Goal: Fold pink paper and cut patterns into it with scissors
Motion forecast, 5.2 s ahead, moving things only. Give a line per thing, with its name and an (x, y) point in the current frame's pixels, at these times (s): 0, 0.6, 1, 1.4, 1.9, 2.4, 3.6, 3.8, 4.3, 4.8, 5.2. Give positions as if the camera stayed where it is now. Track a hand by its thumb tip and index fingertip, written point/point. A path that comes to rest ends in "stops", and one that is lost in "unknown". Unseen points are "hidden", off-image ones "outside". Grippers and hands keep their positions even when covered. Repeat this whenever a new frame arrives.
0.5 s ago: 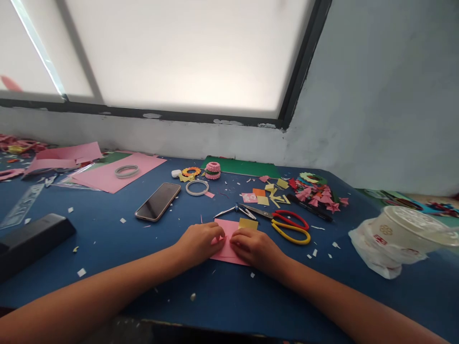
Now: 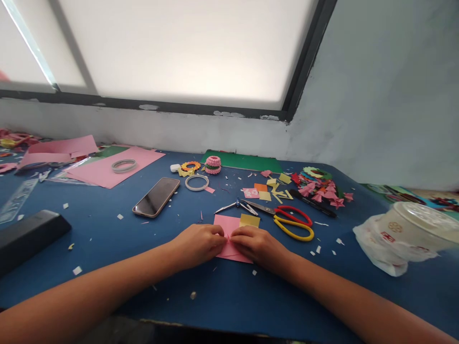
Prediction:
left hand: (223, 244)/(223, 249) (225, 244)/(225, 248) (224, 245)/(221, 251) (223, 247)/(225, 249) (220, 260)/(228, 252) (225, 269)/(219, 263) (225, 242)/(227, 243) (225, 245)/(227, 246) (226, 245)/(226, 249) (220, 252)/(222, 256) (214, 253)/(215, 260)
right hand: (235, 244)/(230, 245) (236, 245)/(231, 245) (236, 244)/(231, 246) (236, 244)/(230, 246) (236, 246)/(232, 247) (233, 258)/(243, 255) (235, 243)/(240, 245) (236, 242)/(240, 245) (236, 241)/(239, 246) (236, 244)/(236, 245) (242, 250)/(241, 258)

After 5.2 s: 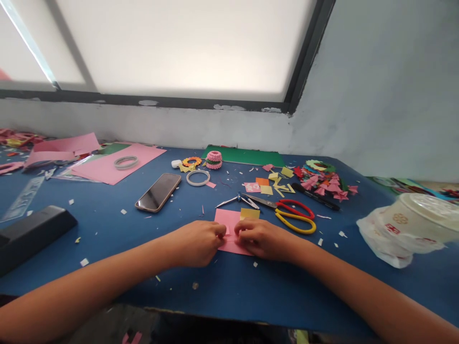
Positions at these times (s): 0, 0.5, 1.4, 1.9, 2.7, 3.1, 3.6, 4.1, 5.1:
small pink paper square: (229, 236) (231, 237) (229, 236) (229, 236) (231, 237) (230, 233) (230, 235) (229, 230) (233, 218)
left hand: (215, 246)/(216, 253) (222, 240)/(226, 243) (224, 237)/(216, 239) (222, 238)/(226, 235) (223, 244)/(226, 247) (222, 237)/(226, 235) (227, 239)/(221, 239) (228, 235)/(219, 234) (231, 223)/(227, 214)
right hand: (243, 243)/(242, 250) (240, 242)/(236, 242) (234, 235)/(238, 239) (237, 234)/(233, 233) (238, 240)/(237, 238) (238, 234)/(238, 237) (236, 237)/(237, 237) (232, 230)/(237, 232) (237, 225)/(240, 226)

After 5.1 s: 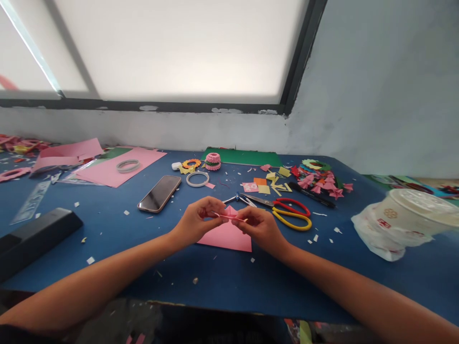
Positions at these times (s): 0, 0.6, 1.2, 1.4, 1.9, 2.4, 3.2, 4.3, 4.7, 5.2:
small pink paper square: (229, 216) (229, 224) (230, 236) (229, 235) (229, 233) (228, 238) (229, 235) (237, 246) (249, 272) (243, 227)
left hand: (228, 221)/(224, 212) (226, 225)/(227, 224) (222, 236)/(224, 238) (221, 236)/(226, 234) (221, 234)/(227, 234) (217, 240)/(223, 241) (223, 239)/(223, 237) (237, 259)/(238, 251) (252, 276)/(257, 265) (243, 227)/(238, 229)
right hand: (233, 222)/(237, 223) (232, 228)/(229, 231) (234, 241)/(235, 239) (234, 242)/(235, 235) (236, 239)/(233, 236) (238, 244)/(233, 241) (236, 237)/(231, 236) (237, 255)/(241, 258) (246, 286)/(252, 247) (248, 234)/(242, 235)

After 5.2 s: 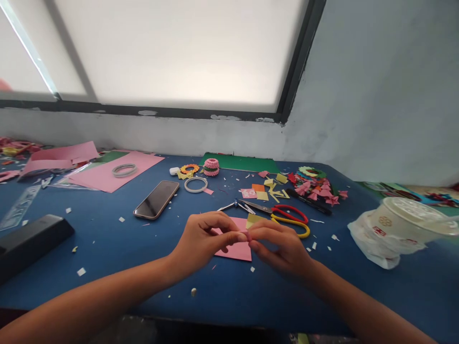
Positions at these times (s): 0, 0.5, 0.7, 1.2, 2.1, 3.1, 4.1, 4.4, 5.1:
small pink paper square: (245, 236) (242, 234) (239, 234) (236, 232) hidden hidden (221, 221) stops
small yellow paper square: (255, 220) (255, 220) (255, 220) (255, 220) (235, 242) (233, 240) (228, 253) (229, 251) (238, 238)
left hand: (246, 237)/(240, 239) (241, 237)/(245, 238) (238, 235)/(241, 242) (234, 232)/(239, 234) (231, 236)/(227, 243) (233, 237)/(227, 241) (222, 245)/(223, 248) (221, 249)/(221, 258) (232, 234)/(234, 229)
right hand: (250, 244)/(244, 244) (242, 240)/(243, 250) (240, 237)/(238, 245) (242, 230)/(243, 237) (239, 235)/(240, 239) (234, 231)/(238, 238) (233, 247)/(234, 250) (235, 250)/(231, 252) (242, 228)/(243, 224)

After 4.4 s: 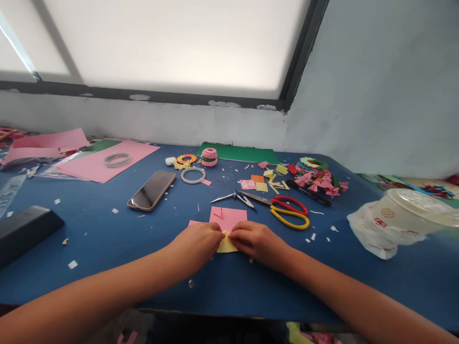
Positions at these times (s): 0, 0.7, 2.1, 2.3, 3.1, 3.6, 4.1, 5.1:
small yellow paper square: (227, 244) (236, 232) (244, 237) (236, 224) (232, 234) (232, 234) (231, 236) (230, 238)
left hand: (218, 241)/(218, 250) (229, 226)/(232, 221) (237, 232)/(239, 227) (231, 218)/(230, 219) (225, 228)/(220, 232) (227, 231)/(223, 237) (226, 233)/(226, 238) (226, 237)/(225, 240)
right hand: (232, 242)/(229, 244) (240, 221)/(241, 216) (249, 222)/(249, 213) (244, 227)/(242, 223) (236, 227)/(241, 230) (235, 225)/(236, 227) (236, 235)/(231, 235) (237, 236)/(234, 240)

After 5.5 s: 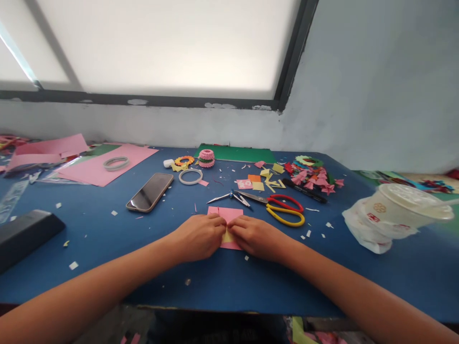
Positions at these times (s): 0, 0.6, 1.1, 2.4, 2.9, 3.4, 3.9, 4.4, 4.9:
small yellow paper square: (227, 236) (228, 233) (229, 234) (231, 232) (232, 234) (230, 231) (230, 226) stops
left hand: (221, 237)/(224, 239) (228, 258)/(229, 241) (228, 258)/(232, 234) (227, 233)/(224, 236) (228, 237)/(228, 237) (228, 249)/(224, 240) (230, 232)/(227, 237) (228, 231)/(222, 233) (225, 231)/(229, 232)
right hand: (234, 236)/(230, 238) (238, 243)/(239, 246) (233, 231)/(227, 223) (238, 236)/(234, 234) (237, 235)/(230, 226) (235, 238)/(231, 227) (237, 233)/(236, 235) (235, 229)/(238, 232) (234, 228)/(238, 231)

